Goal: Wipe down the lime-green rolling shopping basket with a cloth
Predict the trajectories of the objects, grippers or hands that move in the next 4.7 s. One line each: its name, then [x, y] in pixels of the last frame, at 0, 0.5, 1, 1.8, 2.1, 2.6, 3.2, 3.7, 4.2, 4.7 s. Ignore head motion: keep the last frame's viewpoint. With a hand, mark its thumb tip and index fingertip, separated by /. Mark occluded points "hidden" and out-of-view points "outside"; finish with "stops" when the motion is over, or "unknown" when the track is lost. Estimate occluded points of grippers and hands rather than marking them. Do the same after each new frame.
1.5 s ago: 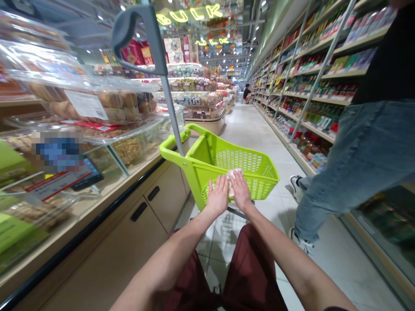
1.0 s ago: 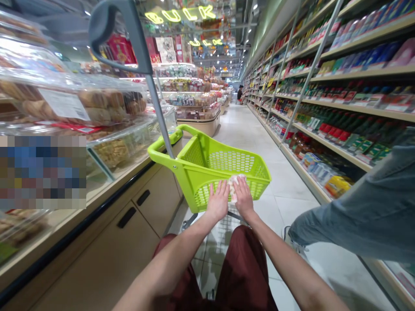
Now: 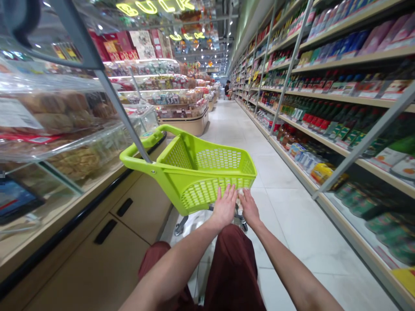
lime-green rolling shopping basket: [196, 173] [197, 171] [197, 171] [197, 169] [202, 169] [200, 172] [200, 171] [198, 171] [190, 174] [184, 177]
white patterned cloth: [242, 194] [247, 191] [235, 187] [216, 196] [211, 183] [203, 182] [191, 184] [179, 179] [163, 182] [161, 191]
left hand: [233, 205]/[237, 191] [236, 204]/[241, 189] [224, 200]/[228, 184] [204, 201]/[207, 186] [199, 198]/[200, 182] [189, 200]/[188, 181] [183, 198]/[181, 180] [171, 195]/[169, 178] [155, 198]/[151, 179] [151, 200]/[146, 182]
right hand: [245, 203]/[238, 192] [250, 201]/[246, 188] [235, 194]/[230, 185] [220, 201]/[213, 192] [214, 192]/[208, 181] [207, 191]/[201, 180] [196, 191]/[188, 181] [185, 188]/[176, 177] [170, 192]/[160, 180] [167, 198]/[155, 189]

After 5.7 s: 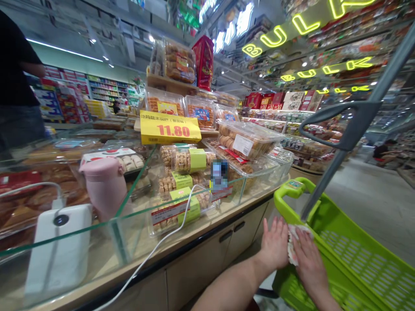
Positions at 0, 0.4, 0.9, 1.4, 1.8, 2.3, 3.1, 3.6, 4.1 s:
lime-green rolling shopping basket: [344, 259] [342, 253] [356, 270] [391, 299] [392, 297] [377, 280] [368, 276] stops
white patterned cloth: [295, 241] [292, 234] [295, 238] [309, 268] [336, 267] [363, 284] outside outside outside
left hand: [293, 248]/[287, 223] [288, 238]/[282, 214] [291, 238]/[288, 216] [304, 265]/[308, 247] [321, 272]/[330, 252] [330, 284]/[344, 268] outside outside outside
right hand: [298, 252]/[291, 235] [296, 246]/[291, 229] [300, 248]/[292, 230] [312, 279]/[300, 260] [339, 285]/[328, 260] [369, 310]/[359, 280] outside outside outside

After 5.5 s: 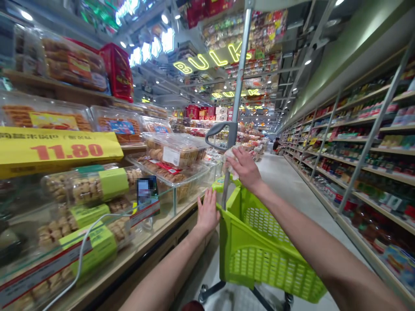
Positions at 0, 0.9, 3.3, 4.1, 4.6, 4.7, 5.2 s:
lime-green rolling shopping basket: [263, 244] [260, 246] [239, 230] [258, 247] [260, 246] [260, 244] [263, 241]
white patterned cloth: [231, 159] [220, 188] [219, 171] [220, 189] [222, 174] [220, 185] [223, 165]
right hand: [235, 167]/[227, 161] [223, 198]/[218, 194] [225, 188]/[217, 187] [223, 198]/[217, 196] [222, 188]/[218, 185] [222, 196]/[218, 194] [223, 178]/[219, 175]

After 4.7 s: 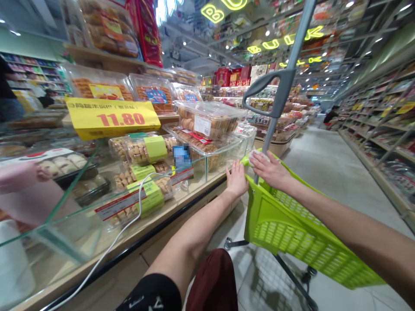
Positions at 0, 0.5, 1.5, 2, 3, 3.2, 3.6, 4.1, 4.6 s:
lime-green rolling shopping basket: [297, 225] [302, 222] [310, 226] [315, 236] [298, 238] [297, 240] [294, 250] [284, 250] [283, 242]
white patterned cloth: [254, 158] [262, 134] [257, 183] [267, 195] [304, 222] [306, 233] [314, 232] [327, 244] [359, 241]
left hand: [246, 181]/[242, 163] [249, 178]/[246, 159] [248, 187]/[249, 174] [251, 196]/[250, 186] [269, 224]/[264, 206] [272, 226]/[264, 209] [317, 258]/[290, 231] [299, 245]/[290, 217] [284, 234]/[275, 208]
right hand: [256, 170]/[251, 167] [260, 150]/[255, 147] [263, 198]/[253, 188] [272, 210]/[265, 199] [296, 235]/[292, 218] [293, 246]/[287, 226] [321, 243]/[324, 222] [339, 262]/[332, 243] [370, 254]/[359, 238]

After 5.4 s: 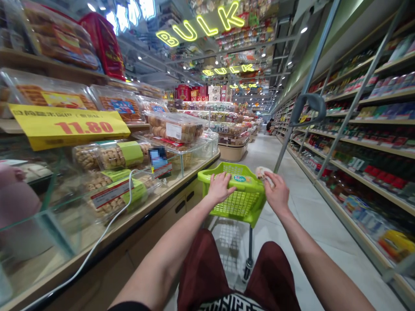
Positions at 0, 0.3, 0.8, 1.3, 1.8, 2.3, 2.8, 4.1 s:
white patterned cloth: [263, 174] [269, 181] [260, 180] [250, 180] [248, 180] [256, 175] [231, 169] [208, 170]
left hand: [235, 188]/[231, 176] [235, 188]/[231, 176] [234, 187]/[230, 175] [233, 187]/[230, 175] [222, 187]/[219, 175] [217, 186]/[217, 174] [233, 173]/[229, 168] [211, 175]/[212, 171]
right hand: [267, 181]/[264, 173] [267, 187]/[271, 179] [265, 188]/[259, 178] [256, 188]/[253, 178] [253, 187]/[248, 177] [259, 183]/[254, 173] [234, 168]/[232, 167] [251, 183]/[250, 178]

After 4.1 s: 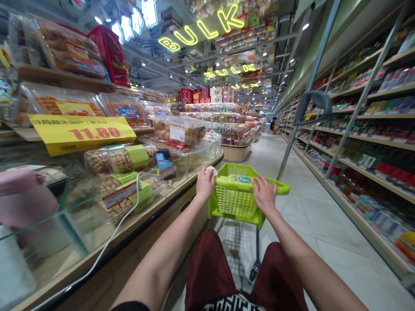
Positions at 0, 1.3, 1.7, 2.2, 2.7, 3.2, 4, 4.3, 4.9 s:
white patterned cloth: [211, 171] [230, 174] [239, 179] [251, 179] [237, 181] [250, 185] [248, 181] [285, 186] [271, 185]
left hand: [215, 177]/[215, 172] [229, 180]/[232, 173] [236, 182]/[241, 177] [249, 186]/[251, 172] [229, 195]/[225, 177] [229, 193]/[226, 177] [227, 191]/[226, 177] [224, 188]/[222, 176] [227, 185]/[225, 179]
right hand: [255, 183]/[254, 179] [264, 186]/[262, 177] [264, 185]/[262, 175] [253, 183]/[250, 172] [239, 186]/[235, 181] [255, 191]/[249, 180] [254, 193]/[245, 182] [288, 193]/[282, 183] [276, 192]/[270, 184]

